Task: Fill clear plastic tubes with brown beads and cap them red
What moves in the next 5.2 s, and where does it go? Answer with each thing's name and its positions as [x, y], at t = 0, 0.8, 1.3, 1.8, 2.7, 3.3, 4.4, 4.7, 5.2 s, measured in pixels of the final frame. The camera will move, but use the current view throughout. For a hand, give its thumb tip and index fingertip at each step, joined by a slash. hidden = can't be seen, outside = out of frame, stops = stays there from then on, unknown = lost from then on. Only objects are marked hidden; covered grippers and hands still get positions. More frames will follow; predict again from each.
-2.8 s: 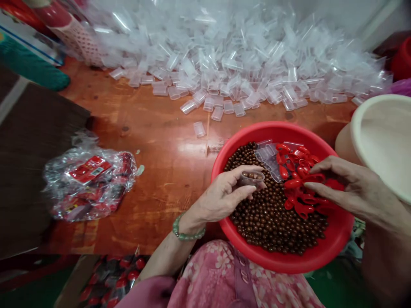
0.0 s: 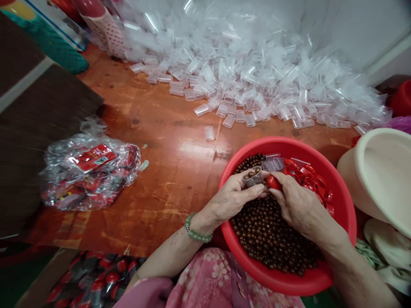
clear plastic tube: [254, 179] [260, 190] [265, 196] [263, 195] [266, 195] [292, 168] [286, 209] [296, 211] [294, 206]
red plastic cap: [273, 182] [283, 186] [283, 182] [270, 182] [266, 180] [304, 156] [292, 193] [304, 193] [299, 187]
left hand: [271, 189]/[274, 178] [282, 209]/[275, 208] [285, 214]/[274, 212] [284, 210]/[270, 210] [272, 191]/[284, 191] [235, 160]/[252, 159] [279, 210]/[281, 182] [268, 204]/[276, 185] [285, 206]/[295, 189]
right hand: [273, 193]/[268, 174] [280, 193]/[273, 179] [284, 183]/[275, 175] [273, 186]/[268, 176] [253, 200]/[263, 166] [261, 184]/[279, 154] [273, 210]/[308, 183] [275, 207]/[317, 189] [280, 205]/[307, 185]

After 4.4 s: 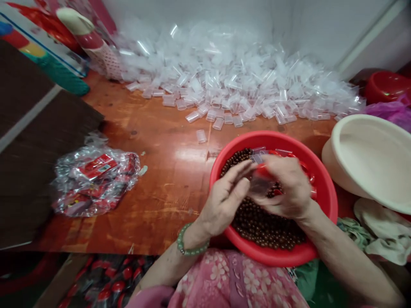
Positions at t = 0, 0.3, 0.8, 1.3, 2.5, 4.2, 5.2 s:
clear plastic tube: [260, 184] [267, 183] [268, 182] [260, 180] [244, 191] hidden hidden
red plastic cap: [264, 170] [272, 167] [271, 166] [259, 167] [244, 174] hidden hidden
left hand: [251, 183]/[256, 163] [245, 181]/[254, 168] [260, 182]/[271, 170] [261, 179]/[269, 175] [251, 190]/[250, 168] [163, 237]/[170, 229] [242, 181]/[249, 180]
right hand: [254, 190]/[270, 157] [255, 186]/[274, 159] [259, 184]/[271, 159] [253, 184]/[256, 158] [267, 175]/[272, 173] [278, 181]/[274, 181] [254, 174]/[261, 175]

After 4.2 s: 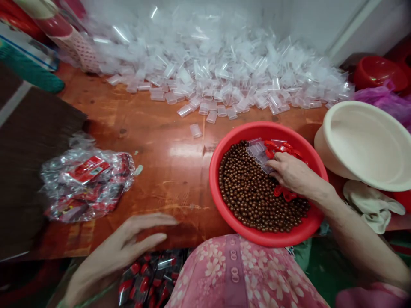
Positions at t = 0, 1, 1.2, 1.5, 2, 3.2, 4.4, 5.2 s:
clear plastic tube: hidden [256, 168] [252, 176] [249, 192] [251, 185] [247, 167] [245, 169] [240, 161]
red plastic cap: hidden hidden hidden hidden hidden [283, 185] [266, 159] [261, 147]
left hand: [167, 232]/[173, 224] [240, 173]/[246, 170] [240, 173]/[248, 170] [239, 185]/[251, 183] [247, 185]/[252, 181] [249, 173]/[251, 164] [252, 179]/[256, 170] [251, 166]/[251, 161]
right hand: [273, 170]/[270, 170] [251, 165]/[257, 165] [245, 178]/[252, 176] [245, 189]/[246, 186] [244, 181]/[250, 183] [284, 198]/[282, 196] [251, 172]/[256, 167] [258, 143]/[255, 137]

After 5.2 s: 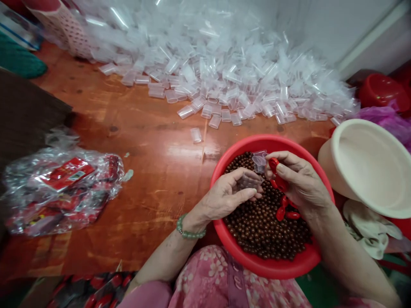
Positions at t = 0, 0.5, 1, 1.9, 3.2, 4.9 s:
clear plastic tube: [249, 182] [246, 179] [243, 176] [247, 183] [243, 181] hidden
red plastic cap: [276, 171] [266, 170] [261, 170] [251, 172] [246, 172] hidden
left hand: [262, 191]/[260, 183] [264, 189]/[255, 181] [259, 184]/[254, 174] [259, 188]/[258, 187] [264, 186]/[265, 181] unknown
right hand: [274, 167]/[270, 157] [272, 164]/[276, 155] [265, 176]/[257, 168] [255, 177]/[251, 174] [243, 189]/[241, 164] [262, 162]/[254, 159]

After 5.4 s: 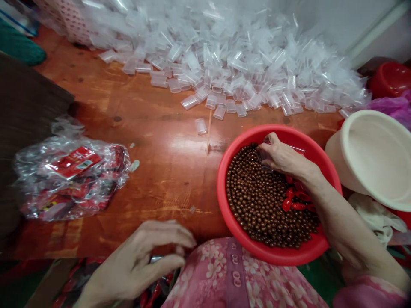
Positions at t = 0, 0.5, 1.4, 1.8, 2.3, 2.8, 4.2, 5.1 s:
clear plastic tube: hidden hidden [271, 165] [291, 160] [276, 158] [266, 161] [258, 160] [258, 165]
clear plastic tube: hidden hidden [256, 172] [263, 174] [257, 161] [253, 161] hidden hidden
left hand: [190, 245]/[198, 245] [240, 180]/[245, 180] [270, 180]/[262, 157] [270, 181]/[266, 173] [261, 175]/[259, 145] [259, 172]/[256, 143] [264, 169]/[269, 161] [270, 171]/[273, 162]
right hand: [266, 159]/[261, 154] [251, 165]/[248, 168] [278, 175]/[262, 156] [304, 165]/[291, 144] [282, 171]/[271, 151] [273, 173]/[262, 154] unknown

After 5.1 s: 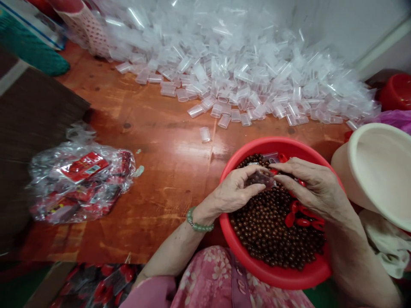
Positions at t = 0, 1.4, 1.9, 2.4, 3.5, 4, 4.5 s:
clear plastic tube: [259, 180] [262, 173] [263, 174] [260, 172] [257, 169] [262, 175] [266, 176]
red plastic cap: [290, 219] [295, 202] [327, 183] [285, 176] [269, 180] [287, 171] [289, 158]
left hand: [271, 187]/[276, 177] [264, 189]/[270, 162] [264, 190]/[269, 162] [269, 187]/[268, 162] [269, 180]/[270, 164] [269, 180]/[271, 174] [271, 185]/[274, 178]
right hand: [275, 177]/[264, 171] [296, 211]/[287, 198] [322, 181]/[325, 168] [289, 180]/[289, 173] [269, 179]/[271, 175] [290, 172]/[291, 163] [290, 162]/[292, 146]

